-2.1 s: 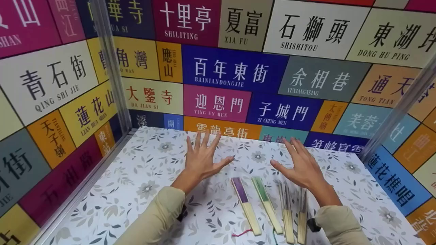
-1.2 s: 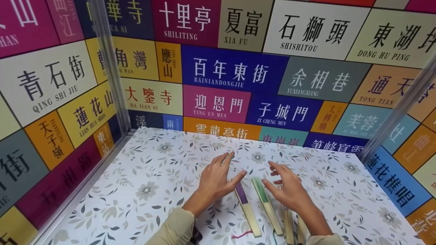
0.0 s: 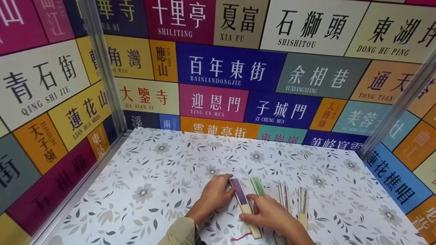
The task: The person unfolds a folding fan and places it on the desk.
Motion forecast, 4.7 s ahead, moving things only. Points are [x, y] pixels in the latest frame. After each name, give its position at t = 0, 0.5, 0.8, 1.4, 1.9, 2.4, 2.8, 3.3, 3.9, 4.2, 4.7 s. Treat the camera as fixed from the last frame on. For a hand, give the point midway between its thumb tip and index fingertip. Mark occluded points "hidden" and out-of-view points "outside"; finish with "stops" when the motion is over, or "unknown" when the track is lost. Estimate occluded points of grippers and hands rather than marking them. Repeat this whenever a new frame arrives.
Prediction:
purple folding fan: [245, 206] [244, 204] [246, 200] [249, 171] [255, 166] [256, 166] [256, 165] [257, 165] stops
left hand: [237, 179] [239, 177] [242, 174] [249, 160] [257, 165] [257, 164] [256, 165] [255, 164] stops
right hand: [246, 203] [246, 204] [248, 197] [254, 177] [259, 170] [263, 170] [264, 170] [265, 171] [267, 171] stops

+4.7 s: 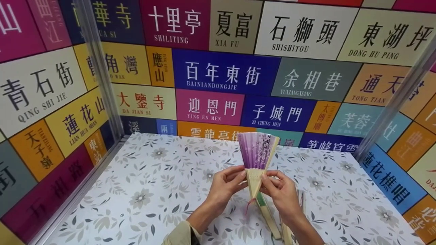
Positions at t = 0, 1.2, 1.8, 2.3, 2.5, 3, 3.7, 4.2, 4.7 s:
purple folding fan: [255, 165] [257, 162] [258, 161] [259, 160] [259, 160] [259, 159] stops
right hand: [266, 173] [272, 171] [273, 170] [275, 170] [275, 170] [276, 169] [278, 169] [280, 168] [282, 169]

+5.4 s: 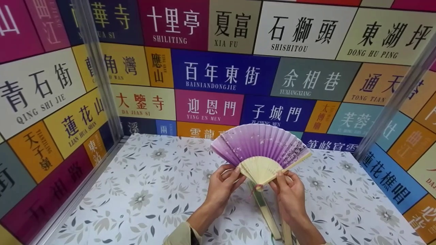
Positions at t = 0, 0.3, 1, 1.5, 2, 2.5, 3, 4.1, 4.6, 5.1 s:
purple folding fan: [260, 154] [260, 154] [261, 152] [261, 152] [258, 152] [255, 152] [250, 151] [188, 154] [188, 152] [191, 150]
green folding fan: [264, 209] [264, 209] [264, 209] [264, 209] [264, 209] [264, 209] [264, 209] [262, 207] [259, 203] [255, 191]
left hand: [244, 165] [243, 165] [242, 164] [242, 164] [252, 172] [251, 173] [243, 167] [189, 160] [183, 163] [193, 160]
right hand: [283, 169] [283, 168] [286, 168] [286, 168] [285, 168] [282, 169] [275, 170] [264, 204] [264, 202] [260, 190]

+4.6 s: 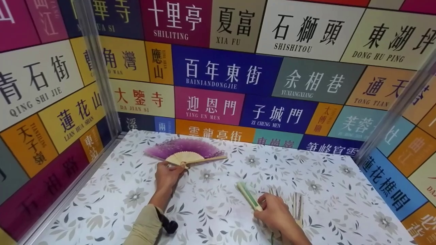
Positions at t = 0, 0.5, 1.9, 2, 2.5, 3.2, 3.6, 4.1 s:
green folding fan: [255, 206] [252, 193] [249, 172] [250, 171] stops
left hand: [180, 161] [190, 159] [248, 170] stops
right hand: [261, 204] [258, 192] [256, 175] [256, 175] stops

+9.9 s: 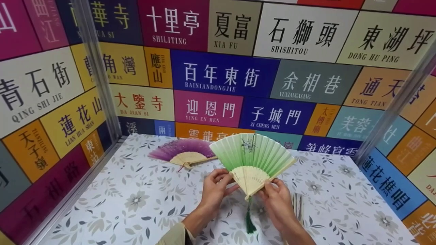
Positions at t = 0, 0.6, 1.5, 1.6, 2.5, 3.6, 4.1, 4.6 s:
left hand: [237, 170] [235, 170] [233, 169] [233, 169] [231, 168] [230, 167] stops

